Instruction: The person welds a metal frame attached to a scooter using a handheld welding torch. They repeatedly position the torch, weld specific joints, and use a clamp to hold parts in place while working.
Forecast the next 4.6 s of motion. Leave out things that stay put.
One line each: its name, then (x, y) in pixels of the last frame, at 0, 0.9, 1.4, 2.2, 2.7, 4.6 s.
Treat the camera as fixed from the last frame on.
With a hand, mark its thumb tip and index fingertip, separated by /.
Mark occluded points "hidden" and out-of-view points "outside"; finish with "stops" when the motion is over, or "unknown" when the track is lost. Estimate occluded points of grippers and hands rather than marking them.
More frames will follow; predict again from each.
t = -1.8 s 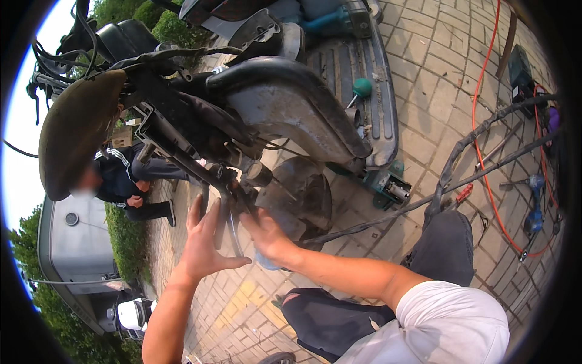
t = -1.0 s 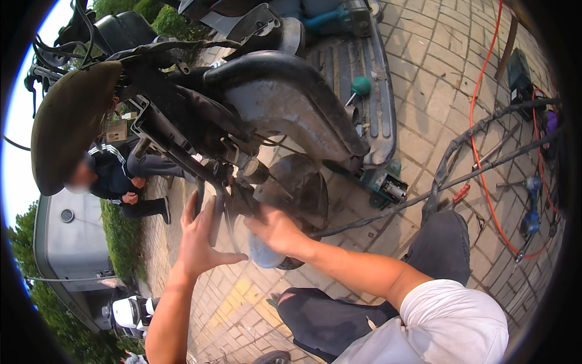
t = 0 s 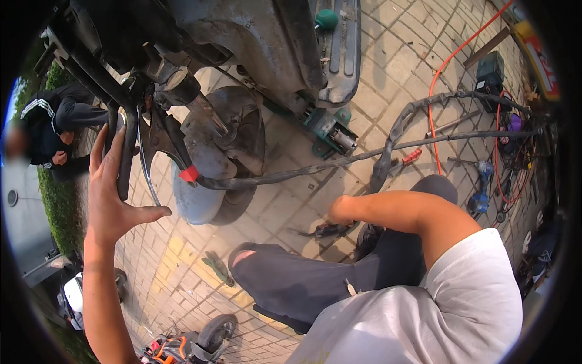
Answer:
black welding torch: (329, 229) (342, 238) (239, 104) (219, 105) (208, 105) (223, 119)
right hand: (354, 227)/(346, 219) (351, 255)/(351, 234) (251, 120)/(263, 139) (221, 115)/(229, 139) (211, 122)/(225, 136) (226, 138)/(224, 126)

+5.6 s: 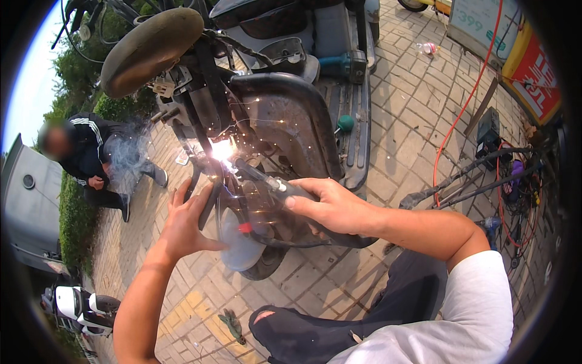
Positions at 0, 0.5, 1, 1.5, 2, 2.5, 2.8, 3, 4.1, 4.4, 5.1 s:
right hand: (288, 201)/(281, 196) (294, 208)/(287, 194) (295, 199)/(286, 187) (294, 200)/(285, 188) (303, 205)/(293, 190) (297, 202)/(289, 187) (298, 204)/(289, 187) (298, 204)/(288, 187) (301, 206)/(292, 188) (300, 203)/(291, 187) (295, 211)/(288, 190)

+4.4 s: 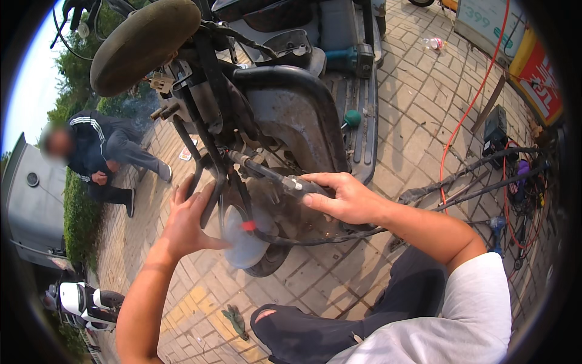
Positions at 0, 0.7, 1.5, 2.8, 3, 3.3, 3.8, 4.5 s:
black welding torch: (297, 187) (290, 193) (292, 193) (297, 225) (294, 224) (300, 218) (322, 219) (394, 216)
black ground clamp with red band: (244, 198) (244, 198) (244, 198) (244, 198) (244, 198) (244, 198) (273, 207) (296, 205)
silver locking pliers: (222, 210) (222, 210) (222, 210) (222, 210) (222, 210) (222, 210) (250, 219) (273, 219)
scooter steering column with metal frame: (195, 103) (195, 103) (195, 103) (204, 101) (200, 101) (194, 103) (211, 99) (227, 88)
left hand: (226, 243)/(211, 185) (227, 243)/(212, 184) (228, 243)/(212, 184) (234, 247)/(214, 182) (241, 246)/(218, 180) (248, 244)/(214, 176) (259, 222)/(257, 211) (277, 209)/(291, 195)
right hand: (306, 202)/(297, 184) (300, 209)/(294, 187) (301, 209)/(294, 187) (303, 252)/(281, 219) (304, 249)/(274, 219) (305, 243)/(280, 218) (323, 247)/(299, 219) (391, 241)/(370, 209)

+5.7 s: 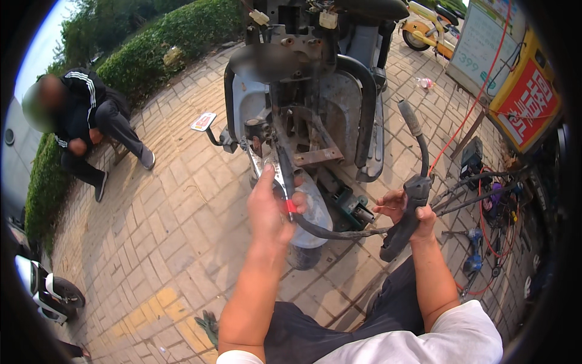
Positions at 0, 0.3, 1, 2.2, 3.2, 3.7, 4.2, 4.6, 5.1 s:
black welding torch: (417, 189) (412, 183) (500, 275) (433, 319) (284, 328) (378, 356) (513, 271) (526, 248) (527, 249)
black ground clamp with red band: (286, 177) (274, 170) (271, 177) (237, 160) (242, 180) (247, 183) (375, 176) (364, 158) (355, 156)
silver locking pliers: (270, 171) (256, 150) (251, 155) (230, 137) (235, 157) (237, 161) (345, 155) (335, 134) (337, 140)
scooter steering column with metal frame: (293, 59) (293, 59) (293, 59) (293, 59) (293, 59) (293, 59) (286, 60) (289, 58) (303, 36)
left hand: (265, 164)/(284, 168) (263, 154)/(280, 167) (258, 163)/(273, 182) (228, 149)/(241, 171) (231, 169)/(239, 191) (240, 184)/(251, 200) (368, 158)/(372, 171) (343, 135)/(352, 151) (333, 141)/(347, 152)
right hand: (421, 213)/(396, 196) (418, 208)/(395, 203) (502, 300)/(500, 267) (409, 361)/(424, 308) outside/(325, 288) outside/(405, 316) (501, 298)/(507, 261) (524, 269)/(523, 246) (525, 268)/(523, 248)

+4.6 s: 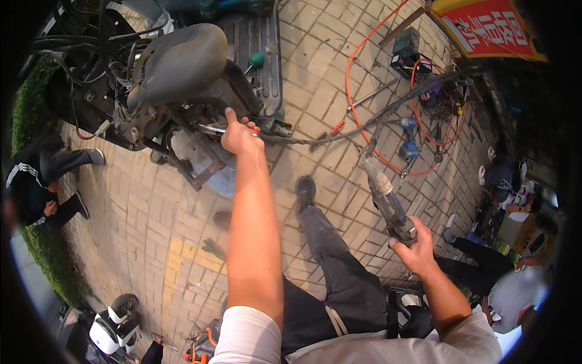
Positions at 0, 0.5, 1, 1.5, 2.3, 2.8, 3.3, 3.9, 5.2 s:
black welding torch: (398, 224) (406, 218) (388, 229) (387, 231) (370, 239) (373, 235) (392, 226) (410, 213) (322, 266)
black ground clamp with red band: (249, 130) (242, 130) (242, 128) (241, 123) (234, 141) (249, 145) (213, 119) (211, 117) hidden
silver locking pliers: (216, 128) (220, 132) (217, 126) (230, 130) (221, 146) (225, 138) (208, 128) (210, 127) (227, 128)
left hand: (228, 108)/(240, 117) (221, 118)/(237, 118) (226, 111)/(235, 115) (221, 114)/(233, 111) (235, 149)/(238, 144) (240, 135)/(251, 138) (215, 120)/(222, 148) (217, 116)/(214, 145) (277, 237)/(284, 220)
right hand: (390, 241)/(395, 221) (397, 236)/(402, 216) (379, 245)/(383, 222) (378, 247)/(382, 223) (363, 253)/(365, 229) (365, 250)/(367, 226) (381, 242)/(385, 215) (401, 227)/(406, 204) (324, 280)/(327, 253)

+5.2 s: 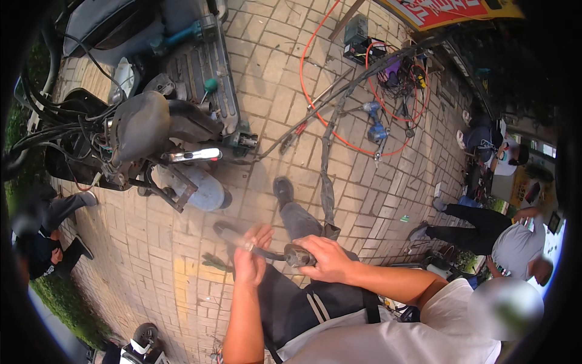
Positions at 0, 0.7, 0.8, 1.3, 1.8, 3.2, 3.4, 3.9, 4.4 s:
black welding torch: (295, 256) (172, 225) (169, 223) (163, 239) (159, 222) (162, 218) (161, 218) (163, 219) (167, 218)
left hand: (250, 237)/(256, 222) (174, 230)/(174, 215) (170, 229)/(171, 215) (153, 243)/(157, 225) (153, 214)/(160, 199) (148, 201)/(165, 198) (147, 198)/(163, 197) (148, 199)/(164, 199) (152, 197)/(168, 195)
right hand: (298, 268)/(294, 244) (182, 246)/(187, 222) (181, 247)/(184, 221) (191, 273)/(191, 237) (165, 260)/(180, 235) (155, 239)/(176, 228) (154, 238)/(174, 231) (157, 236)/(173, 232) (159, 237)/(177, 230)

